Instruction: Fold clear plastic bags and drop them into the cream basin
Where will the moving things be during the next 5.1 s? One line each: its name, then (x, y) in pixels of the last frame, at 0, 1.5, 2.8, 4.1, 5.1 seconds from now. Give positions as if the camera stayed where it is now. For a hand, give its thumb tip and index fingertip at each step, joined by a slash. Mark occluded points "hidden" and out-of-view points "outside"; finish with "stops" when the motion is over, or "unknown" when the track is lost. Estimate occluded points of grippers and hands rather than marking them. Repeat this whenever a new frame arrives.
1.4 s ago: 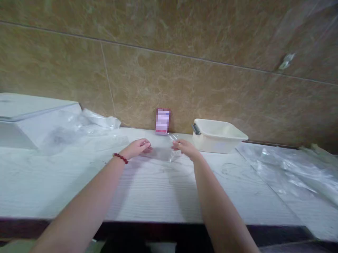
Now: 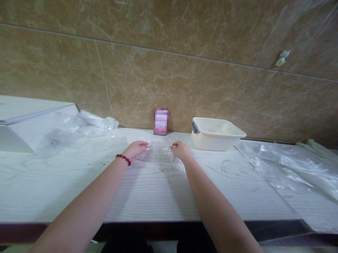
clear plastic bag: (158, 152) (157, 149) (158, 149) (165, 145) (163, 147)
left hand: (148, 147)/(149, 145) (167, 161)/(166, 151) unknown
right hand: (171, 147)/(172, 146) (171, 147)/(169, 142) (167, 161)/(165, 156) (171, 146)/(171, 137) (171, 144)/(170, 142)

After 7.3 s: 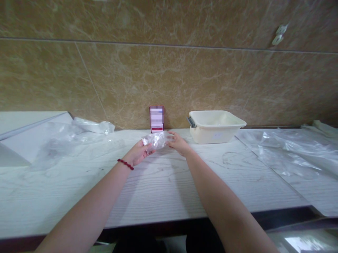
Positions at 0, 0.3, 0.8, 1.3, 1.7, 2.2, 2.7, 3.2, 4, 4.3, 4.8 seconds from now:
clear plastic bag: (157, 141) (158, 143) (160, 146) (156, 146) (153, 145) (154, 148) (151, 146) (154, 146) (153, 146) (156, 146) (150, 141)
left hand: (153, 144)/(153, 138) (153, 146)/(154, 141) (153, 148)/(155, 143) (148, 140)/(147, 145) (146, 139)/(144, 145) (145, 139)/(145, 143) (141, 137)/(143, 139) (144, 138)/(146, 141) (141, 137)/(144, 140) (142, 137)/(144, 140) (133, 134)/(136, 136)
right hand: (166, 143)/(168, 132) (166, 142)/(169, 132) (166, 146)/(164, 138) (161, 146)/(160, 137) (165, 146)/(162, 147) (165, 149)/(162, 148) (162, 150)/(159, 145) (161, 138)/(160, 142) (163, 138)/(162, 141) (168, 135)/(166, 139) (164, 137)/(163, 142)

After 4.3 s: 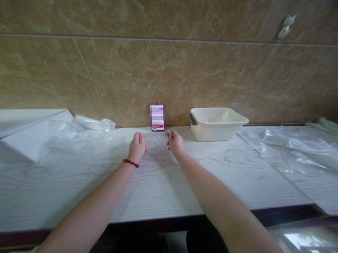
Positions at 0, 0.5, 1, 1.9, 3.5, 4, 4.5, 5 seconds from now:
clear plastic bag: (156, 143) (151, 138) (154, 137) (184, 106) hidden hidden hidden hidden
clear plastic bag: (107, 145) (107, 145) (107, 145) (107, 145) (107, 145) (107, 144) (106, 144) (142, 132)
left hand: (142, 135)/(145, 137) (133, 131)/(136, 133) (136, 134)/(140, 138) (154, 148)/(155, 146) (119, 144)/(117, 140) unknown
right hand: (168, 132)/(166, 136) (164, 134)/(163, 140) (155, 139)/(155, 140) (188, 103)/(189, 103) unknown

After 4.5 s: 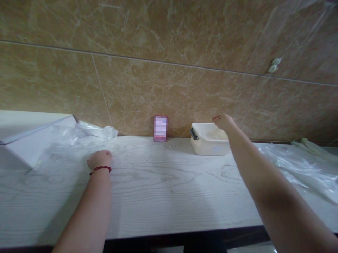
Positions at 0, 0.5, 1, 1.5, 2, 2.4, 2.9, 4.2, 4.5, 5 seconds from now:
clear plastic bag: (108, 153) (147, 145) (162, 165) (161, 170) (160, 161) (161, 173) (163, 175) (158, 178) (159, 163) (164, 158)
left hand: (110, 153)/(108, 153) (135, 144)/(133, 144) (156, 155)/(155, 153) (159, 155)/(156, 149) (154, 150)/(151, 148) (157, 156)/(151, 157) (158, 157)/(152, 157) (159, 160)/(157, 160) (156, 148)/(154, 149) (157, 144)/(157, 143)
right hand: (212, 119)/(212, 121) (171, 147)/(169, 148) (173, 148)/(169, 151) (164, 160)/(165, 158) (170, 150)/(167, 152) (164, 161)/(161, 159) (167, 155)/(166, 158) (169, 164)/(168, 166) (172, 152)/(174, 154) (176, 147)/(179, 149)

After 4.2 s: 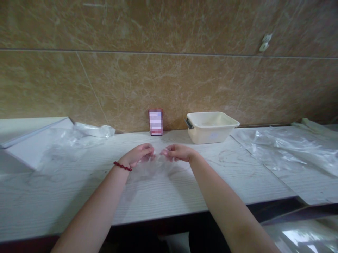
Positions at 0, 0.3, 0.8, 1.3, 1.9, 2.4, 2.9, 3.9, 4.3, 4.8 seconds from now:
clear plastic bag: (153, 167) (154, 153) (158, 147) (159, 133) (161, 128) (159, 157) (160, 158) (159, 162) stops
left hand: (154, 150)/(152, 151) (151, 139)/(149, 141) (150, 135)/(150, 134) (150, 117)/(146, 114) (146, 131)/(143, 128) (151, 182)/(151, 183) (156, 148)/(158, 148) (157, 171)/(158, 152) (155, 172)/(157, 152) (154, 168)/(155, 151)
right hand: (164, 153)/(163, 155) (167, 142)/(169, 143) (169, 136)/(173, 138) (171, 116)/(172, 115) (177, 129)/(175, 128) (179, 173)/(172, 173) (169, 153)/(165, 150) (165, 157)/(163, 154) (166, 152)/(164, 153) (176, 145)/(174, 147)

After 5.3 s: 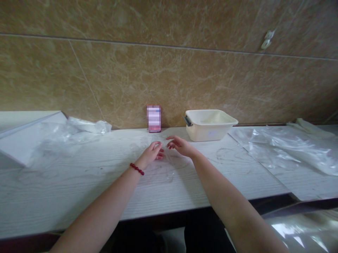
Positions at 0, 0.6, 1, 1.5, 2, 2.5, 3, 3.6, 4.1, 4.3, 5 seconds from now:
clear plastic bag: (158, 160) (158, 159) (156, 152) (150, 151) (145, 151) (144, 149) (147, 145) (148, 152) stops
left hand: (162, 144)/(162, 143) (153, 151)/(155, 147) (158, 159)/(160, 154) (130, 146)/(123, 142) (134, 145)/(134, 145) (140, 150)/(136, 137) (143, 152)/(142, 135) (141, 151)/(143, 147) (141, 154)/(142, 149) (144, 152)/(144, 147) (144, 155)/(144, 149)
right hand: (171, 144)/(167, 140) (171, 163)/(166, 157) (172, 165)/(167, 154) (169, 157)/(166, 150) (153, 149)/(150, 149) (151, 148)/(147, 147) (152, 145)/(151, 137) (154, 146)/(153, 149) (155, 148)/(154, 150) (155, 146)/(154, 144) (153, 147)/(152, 144)

